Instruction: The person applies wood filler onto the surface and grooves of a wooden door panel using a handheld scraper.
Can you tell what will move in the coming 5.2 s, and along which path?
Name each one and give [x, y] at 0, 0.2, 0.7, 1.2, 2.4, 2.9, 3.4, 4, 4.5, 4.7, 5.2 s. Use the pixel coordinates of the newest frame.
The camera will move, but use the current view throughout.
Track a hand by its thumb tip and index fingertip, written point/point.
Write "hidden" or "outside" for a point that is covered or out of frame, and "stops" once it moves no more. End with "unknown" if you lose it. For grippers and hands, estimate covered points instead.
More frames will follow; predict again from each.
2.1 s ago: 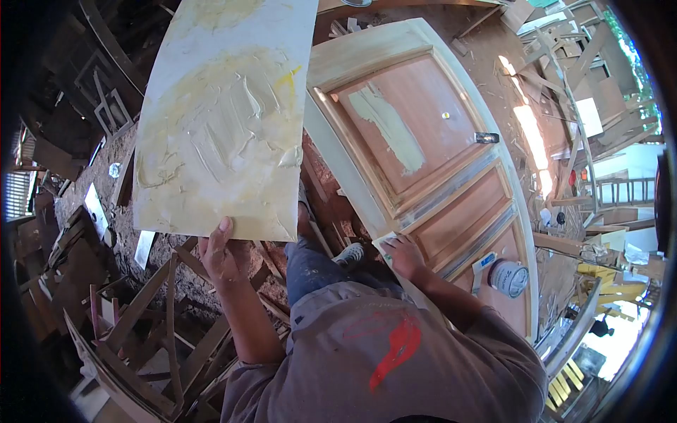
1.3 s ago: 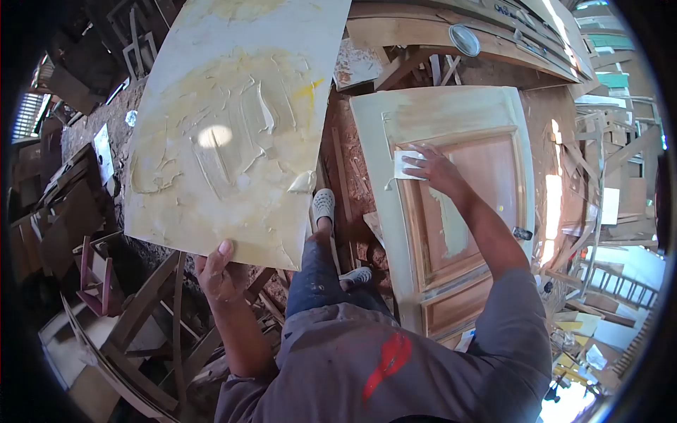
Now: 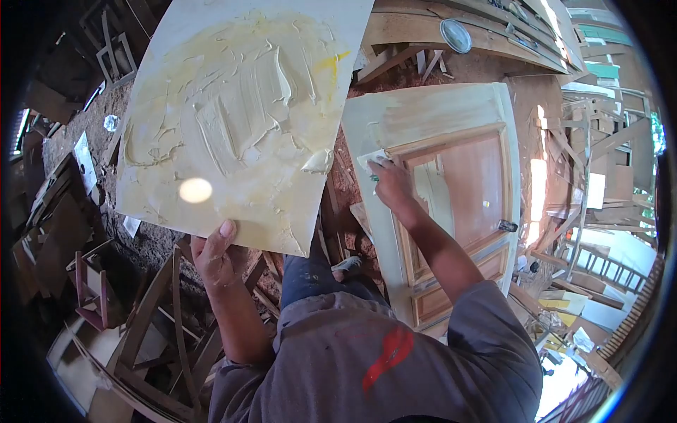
white mixing board smeared with filler: [241, 90] [245, 104] [281, 180] [370, 292] [304, 239] [300, 182] [328, 256] [392, 324] [421, 335] [414, 353] [424, 364]
flat white handheld scraper: [372, 164] [374, 178] [390, 239] [402, 302] [393, 263] [378, 154] [392, 264] [396, 328] [388, 321] [378, 338] [381, 327]
left hand: [222, 225]/[217, 194] [228, 242]/[221, 208] [266, 305]/[254, 274] [321, 364]/[316, 345] [289, 346]/[276, 318] [283, 312]/[266, 279] [298, 347]/[288, 323] [326, 378]/[325, 363] [343, 384]/[348, 374] [343, 393]/[346, 384] [346, 399]/[352, 390]
right hand: [385, 177]/[371, 162] [383, 191]/[371, 177] [399, 252]/[389, 239] [405, 312]/[401, 301] [400, 278]/[390, 268] [380, 165]/[372, 152] [398, 275]/[390, 263] [397, 339]/[394, 329] [388, 331]/[384, 322] [379, 347]/[373, 339] [379, 338]/[378, 329]

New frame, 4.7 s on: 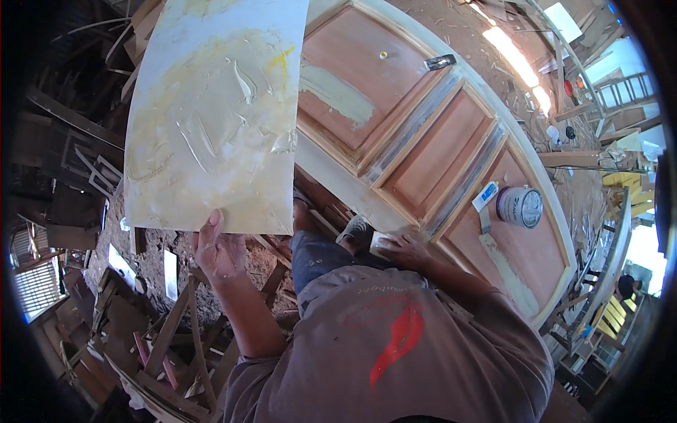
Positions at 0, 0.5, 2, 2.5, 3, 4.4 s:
white mixing board smeared with filler: [214, 93] [224, 91] outside outside outside [476, 14]
flat white handheld scraper: [383, 244] [362, 217] [346, 216] [374, 219] [392, 253] [423, 296]
left hand: [206, 216]/[205, 197] [209, 222]/[212, 206] [250, 30]/[268, 13] [244, 21]/[274, 13] [250, 20]/[278, 10] [227, 47]/[279, 27]
right hand: [393, 257]/[377, 249] [371, 235]/[359, 222] [340, 229]/[348, 211] [363, 222]/[371, 220] [384, 257]/[389, 255] [416, 301]/[423, 296]

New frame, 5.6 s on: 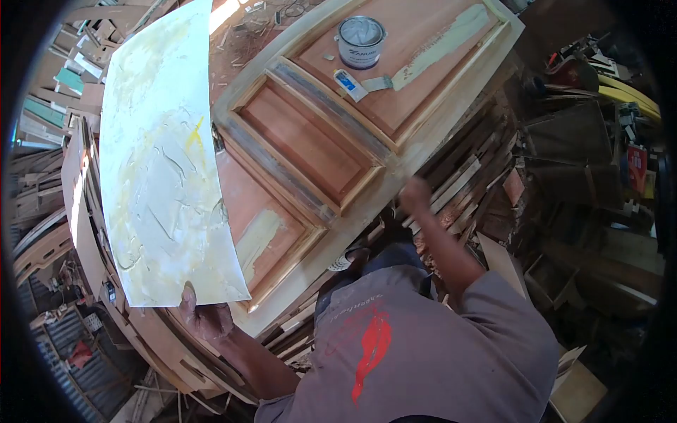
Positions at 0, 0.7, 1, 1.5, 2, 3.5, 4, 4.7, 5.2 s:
white mixing board smeared with filler: [162, 146] [158, 163] [156, 172] [140, 203] [145, 263] [225, 412] [227, 412] [205, 385] [225, 393]
flat white handheld scraper: [402, 178] [384, 183] [347, 221] [264, 140] [188, 200] [241, 255] [252, 230] [266, 204] [240, 252]
left hand: [185, 296]/[179, 266] [183, 290]/[174, 265] [181, 288]/[177, 267] [189, 286]/[178, 278] [224, 302]/[213, 298] [279, 419]/[272, 414] [281, 419]/[276, 413] [266, 403]/[260, 396] [283, 409]/[278, 402]
right hand: [406, 190]/[406, 185] [386, 192]/[385, 189] [358, 228]/[353, 223] [275, 136]/[264, 131] [195, 193]/[179, 206] [238, 251]/[238, 252] [249, 224]/[250, 228] [264, 199]/[265, 202] [253, 255]/[241, 257]

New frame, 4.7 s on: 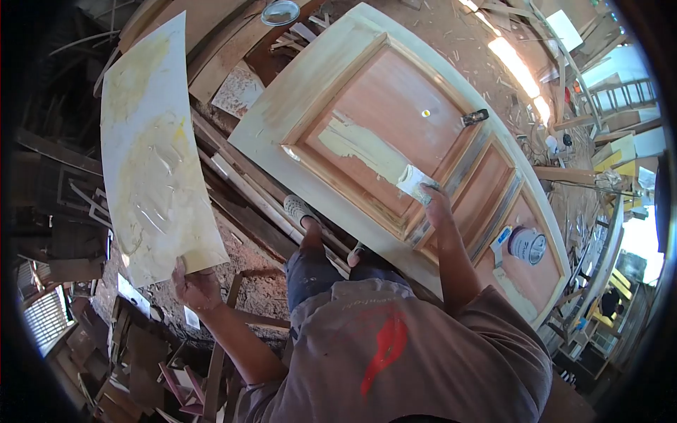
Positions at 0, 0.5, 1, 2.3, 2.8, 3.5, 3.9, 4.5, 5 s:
white mixing board smeared with filler: [150, 145] [147, 166] [141, 181] [153, 190] [152, 180] [140, 149] [137, 128] [141, 108] [129, 143]
flat white handheld scraper: [418, 184] [355, 143] [361, 156] [401, 186] [335, 119] [320, 152] [337, 158] [328, 142] [288, 139]
left hand: [177, 266]/[179, 250] [172, 272]/[173, 255] [170, 276]/[170, 256] [186, 288]/[186, 274] [182, 283]/[182, 268] [155, 249]/[157, 236] [143, 225]/[144, 211] [139, 198]/[140, 185] [136, 214]/[137, 203]
right hand: [425, 184]/[419, 181] [353, 162]/[348, 144] [365, 159]/[352, 152] [413, 194]/[399, 190] [342, 136]/[337, 121] [323, 159]/[322, 155] [340, 162]/[338, 154] [329, 148]/[326, 142] [292, 144]/[279, 134]

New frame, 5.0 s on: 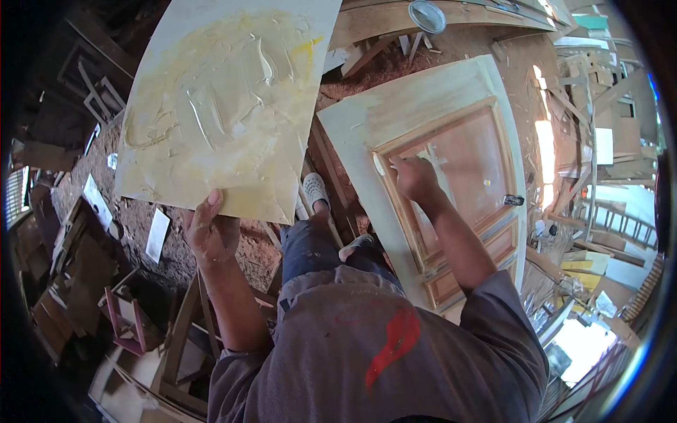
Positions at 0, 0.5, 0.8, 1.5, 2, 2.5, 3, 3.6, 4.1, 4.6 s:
white mixing board smeared with filler: [224, 74] [208, 137] [218, 173] [219, 181] [218, 168] [212, 169] [223, 146] [431, 79] [510, 186] [502, 212]
flat white handheld scraper: [398, 164] [384, 158] [382, 165] [405, 206] hidden hidden hidden [441, 278] [434, 306] [439, 321]
left hand: [206, 193]/[203, 169] [220, 258]/[213, 231] [237, 292]/[224, 264] [241, 304]/[228, 277] [237, 292]/[224, 264] [235, 298]/[220, 271] [240, 290]/[227, 261] [356, 224]/[357, 191] [484, 256]/[483, 243] [479, 256]/[478, 253]
right hand: [401, 171]/[391, 153] [397, 167]/[369, 155] [401, 174]/[375, 167] [401, 197]/[385, 169] [397, 177]/[373, 152] [395, 172]/[380, 148] [406, 182]/[398, 158] [455, 277]/[464, 266] [442, 312]/[449, 304] [445, 328]/[451, 321]

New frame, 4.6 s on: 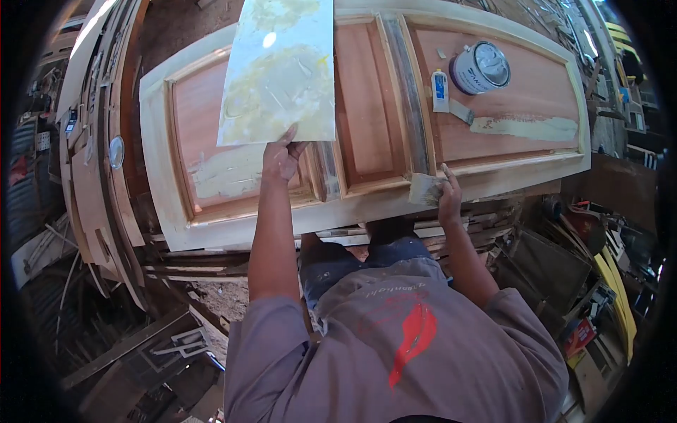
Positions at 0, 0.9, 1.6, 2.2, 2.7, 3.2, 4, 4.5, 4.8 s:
white mixing board smeared with filler: [280, 58] [286, 75] [275, 79] [212, 107] stops
flat white handheld scraper: [426, 189] [370, 116] [292, 108] [389, 37] [442, 117] [448, 109] [350, 38] [362, 25] [355, 31]
left hand: [292, 128]/[296, 123] [293, 147]/[282, 141] [283, 157]/[272, 147] [234, 167]/[225, 164] [386, 131]/[382, 99] [363, 57]/[343, 39] [323, 259]/[307, 254] [310, 244]/[295, 240] [307, 241]/[294, 239]
right hand: [443, 185]/[444, 165] [379, 119]/[368, 108] [306, 104]/[298, 101] [394, 43]/[390, 39] [450, 121]/[448, 114] [453, 115]/[450, 109] [361, 45]/[346, 36] [365, 29]/[357, 25] [363, 37]/[352, 34]

